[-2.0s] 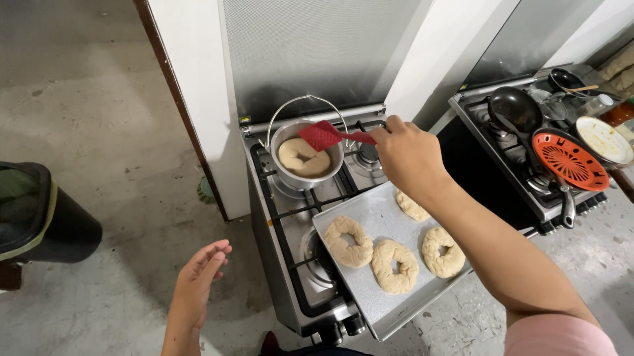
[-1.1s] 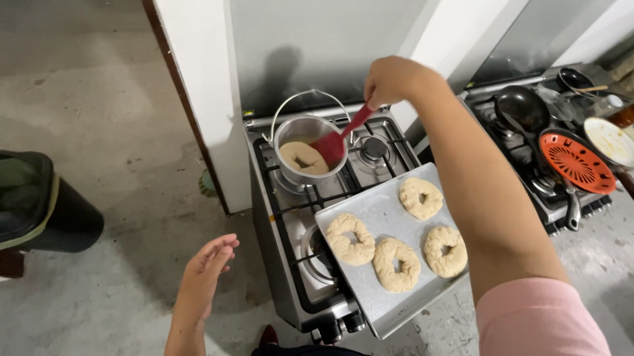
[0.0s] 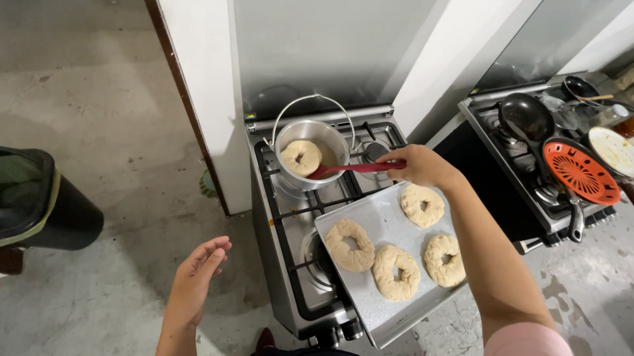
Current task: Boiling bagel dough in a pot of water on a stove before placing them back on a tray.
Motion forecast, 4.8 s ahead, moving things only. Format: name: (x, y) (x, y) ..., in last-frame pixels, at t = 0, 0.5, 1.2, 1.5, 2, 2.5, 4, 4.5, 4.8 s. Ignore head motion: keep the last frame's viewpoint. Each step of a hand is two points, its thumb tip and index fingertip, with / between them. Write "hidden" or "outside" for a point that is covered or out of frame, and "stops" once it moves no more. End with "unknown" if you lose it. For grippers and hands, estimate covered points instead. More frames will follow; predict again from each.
red slotted spatula: (351, 168) (353, 170) (349, 173) (352, 173) (396, 186) (451, 232) (479, 224) (488, 233) (490, 231)
smooth bagel dough ring: (300, 157) (306, 153) (304, 148) (307, 149) (344, 151) (400, 214) (384, 215) stops
left hand: (218, 251)/(225, 240) (221, 250)/(229, 240) (223, 247)/(231, 237) (227, 245)/(235, 236) (234, 245)/(240, 234) (276, 240)/(280, 230) (366, 283)/(362, 273) (372, 288)/(363, 274) (351, 269)/(349, 264)
right hand: (389, 177)/(378, 162) (388, 188)/(381, 170) (387, 197)/(380, 178) (388, 199)/(383, 180) (445, 224)/(442, 205) (505, 257)/(495, 237) (546, 230)/(528, 209) (556, 240)/(535, 219) (569, 249)/(550, 225)

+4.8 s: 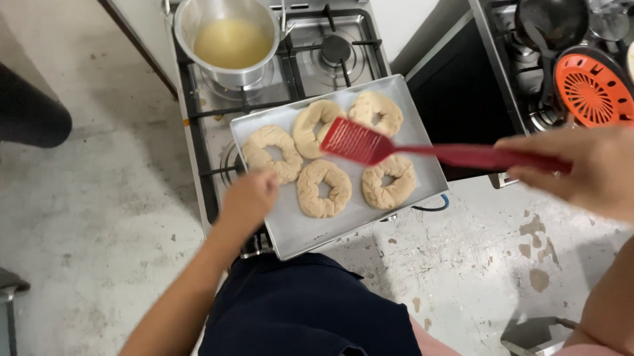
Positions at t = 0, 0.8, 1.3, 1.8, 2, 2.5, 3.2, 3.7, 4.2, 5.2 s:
red slotted spatula: (428, 150) (335, 243) (309, 236) (299, 207) (294, 198) (298, 194) (317, 133) (267, 48) (241, 23) (247, 26)
wrinkled bagel dough ring: (272, 153) (286, 153) (299, 162) (291, 155) (289, 154) (280, 150) (278, 73) (242, 45) (238, 49) (234, 49)
left hand: (275, 184)/(276, 179) (274, 168)/(285, 158) (286, 167)/(295, 153) (291, 135)/(293, 135) (289, 135)/(290, 135) (274, 130)/(273, 126) (210, 146)/(218, 136) (175, 170)/(185, 163) (169, 181)/(182, 177) (164, 180)/(173, 181)
right hand: (515, 176)/(500, 145) (384, 297)/(389, 271) (334, 293)/(344, 259) (315, 267)/(325, 235) (313, 263)/(322, 233) (318, 250)/(327, 224) (355, 199)/(362, 170) (295, 54)/(296, 49) outside outside

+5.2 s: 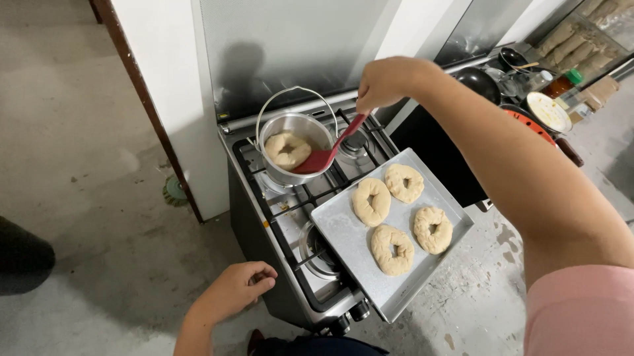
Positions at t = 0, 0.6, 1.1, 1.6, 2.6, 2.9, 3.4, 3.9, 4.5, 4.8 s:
red slotted spatula: (339, 141) (446, 180) (368, 251) (438, 195) (436, 179) (435, 178) (419, 170) (369, 127) (328, 144) (331, 139)
left hand: (273, 281)/(274, 281) (275, 272)/(275, 270) (371, 300)/(369, 297) (367, 261)/(353, 236) (361, 251)/(349, 232) (363, 250)/(352, 233) (362, 248)/(351, 230) (277, 259)/(270, 242) (249, 261)/(244, 246) (246, 263)/(240, 248)
right hand: (364, 113)/(368, 111) (511, 206)/(503, 185) (413, 305)/(410, 298) (468, 263)/(459, 261) (471, 243)/(460, 239) (466, 240)/(456, 237) (459, 224)/(453, 218) (413, 146)/(411, 134) (343, 131)/(342, 130) (341, 133)/(346, 119)

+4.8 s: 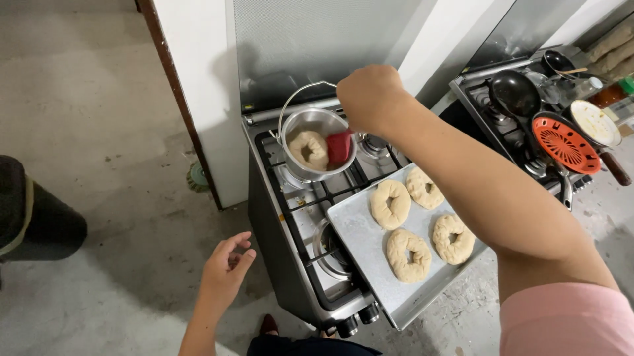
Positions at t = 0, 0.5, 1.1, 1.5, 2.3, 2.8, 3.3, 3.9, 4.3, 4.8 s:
red slotted spatula: (347, 133) (363, 126) (361, 123) (358, 122) (355, 126) (355, 149) (346, 157) (345, 157) (364, 151) (355, 164)
wrinkled bagel dough ring: (308, 150) (310, 149) (310, 149) (310, 149) (310, 149) (306, 145) (303, 144) (306, 139) (328, 130) (329, 155)
left hand: (253, 250)/(249, 235) (267, 243)/(263, 229) (273, 247)/(269, 234) (274, 246)/(270, 234) (270, 248)/(266, 235) (267, 246)/(263, 232) (275, 243)/(270, 230) stops
right hand: (357, 128)/(363, 114) (386, 111)/(391, 105) (371, 108)/(372, 97) (368, 110)/(369, 99) (378, 106)/(376, 99) (395, 148)/(395, 140) (382, 160)/(381, 167) (389, 174)/(379, 171) (402, 176)/(398, 164) (410, 195)/(389, 170)

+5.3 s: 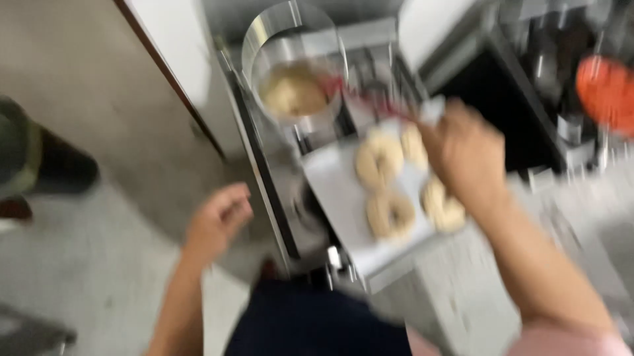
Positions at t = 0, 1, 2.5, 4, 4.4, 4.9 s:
red slotted spatula: (363, 98) (368, 101) (366, 105) (301, 152) (249, 165) (263, 230)
left hand: (248, 212)/(245, 192) (251, 218)/(249, 202) (247, 220)/(245, 206) (314, 238)/(321, 232) (267, 226)/(279, 224) (278, 286)/(291, 280)
right hand: (428, 133)/(422, 129) (435, 145)/(425, 124) (438, 144)/(425, 123) (326, 258)/(312, 259) (372, 294)/(372, 292) (374, 255)/(383, 237)

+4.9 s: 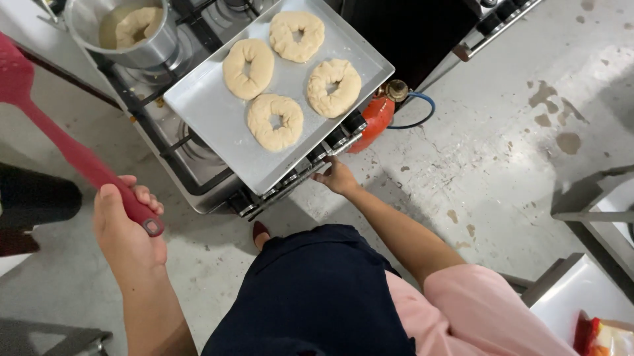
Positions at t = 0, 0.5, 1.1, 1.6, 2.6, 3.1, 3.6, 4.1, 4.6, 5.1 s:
red slotted spatula: (46, 125) (44, 155) (68, 153) (79, 160) (85, 156) (88, 152) (90, 151) (91, 151) (77, 136) (214, 87)
left hand: (106, 188)/(130, 184) (100, 219)/(127, 212) (129, 214)/(154, 208) (139, 215)/(163, 210) (141, 211)/(166, 206) (142, 210)/(166, 205) (142, 208)/(166, 204) (141, 207)/(164, 202) (144, 194)/(158, 200) (242, 186)/(241, 173)
right hand: (313, 178)/(324, 160) (309, 165)/(327, 152) (314, 166)/(331, 155) (319, 165)/(330, 159) (320, 167)/(328, 163) (320, 169)/(329, 164) (319, 174)/(331, 166) (320, 171)/(330, 165) (315, 216)/(324, 214) (245, 171)/(236, 174)

